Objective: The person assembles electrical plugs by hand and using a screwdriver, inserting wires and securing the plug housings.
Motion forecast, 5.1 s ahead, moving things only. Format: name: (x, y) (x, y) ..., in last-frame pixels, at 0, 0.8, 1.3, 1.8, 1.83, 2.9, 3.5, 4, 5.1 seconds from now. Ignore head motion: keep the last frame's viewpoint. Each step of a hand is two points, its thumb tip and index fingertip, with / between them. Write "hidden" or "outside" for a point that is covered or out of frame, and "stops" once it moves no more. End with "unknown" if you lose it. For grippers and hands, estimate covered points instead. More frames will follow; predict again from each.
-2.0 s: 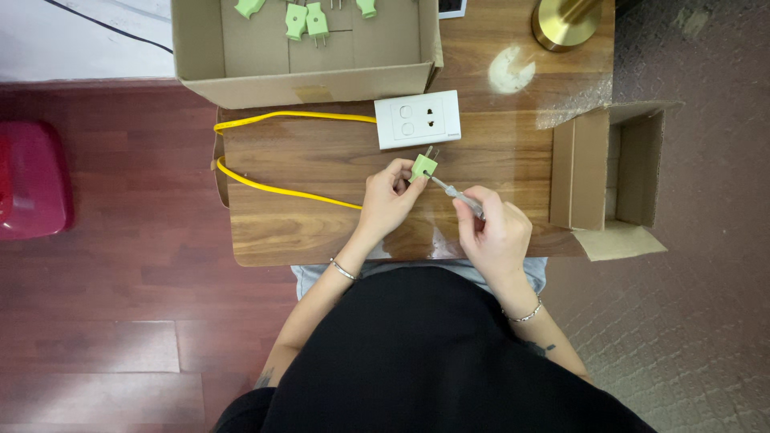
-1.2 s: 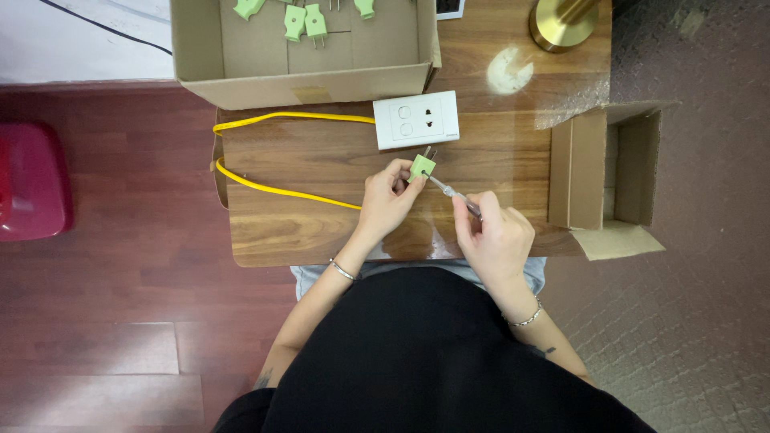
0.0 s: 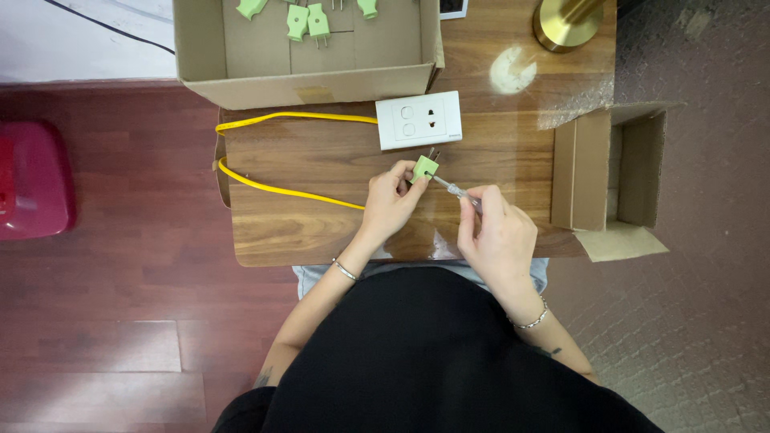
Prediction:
clear-handled screwdriver: (460, 194) (460, 198) (462, 198) (459, 199) (459, 199) (453, 197) (463, 193) (503, 163) (501, 138)
right hand: (464, 203)/(471, 200) (462, 208)/(465, 200) (469, 212)/(470, 200) (466, 213)/(466, 202) (466, 212)/(465, 201) (454, 199)/(469, 208) (466, 196)/(479, 203) (509, 171)/(519, 170) (498, 152)/(511, 158)

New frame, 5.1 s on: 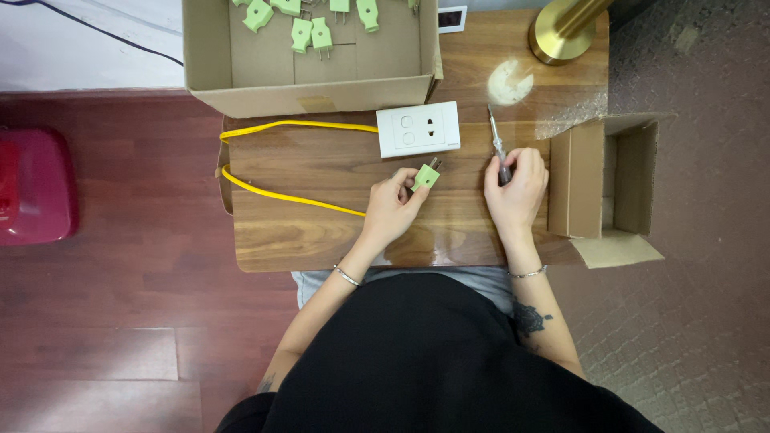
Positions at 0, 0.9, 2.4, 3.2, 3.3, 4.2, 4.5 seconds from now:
green plug on yellow cord: (426, 178) (425, 178) (460, 119) (446, 125) stops
left hand: (423, 190)/(420, 178) (424, 190)/(421, 178) (411, 166)/(406, 158) (428, 153)/(400, 115) (428, 153)/(401, 116) (424, 151)/(412, 119) (423, 150)/(411, 120)
right hand: (495, 161)/(508, 167) (497, 165)/(502, 161) (450, 122)/(457, 111) (438, 135)/(445, 117) stops

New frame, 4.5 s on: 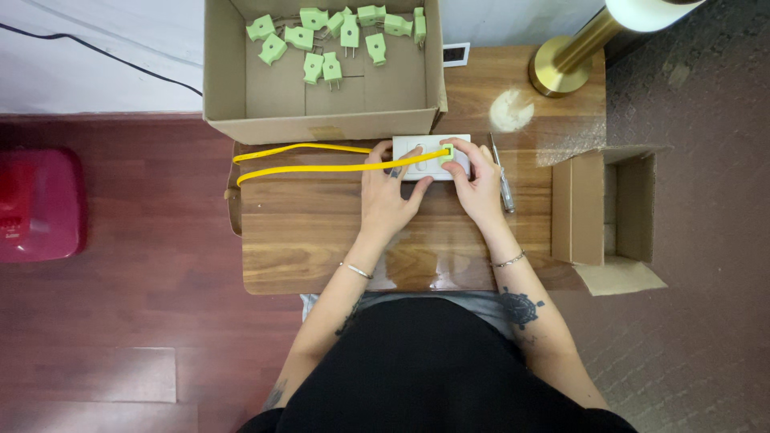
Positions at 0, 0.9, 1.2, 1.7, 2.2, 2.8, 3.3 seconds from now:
left hand: (430, 177)/(419, 148) (427, 175)/(418, 149) (421, 163)/(417, 150) (419, 162)/(415, 150) (415, 164)/(408, 153) (435, 177)/(410, 137) (432, 176)/(411, 139)
right hand: (444, 162)/(446, 143) (445, 162)/(448, 143) (444, 162)/(447, 142) (443, 162)/(445, 144) (446, 163)/(448, 145) (457, 164)/(475, 139) unknown

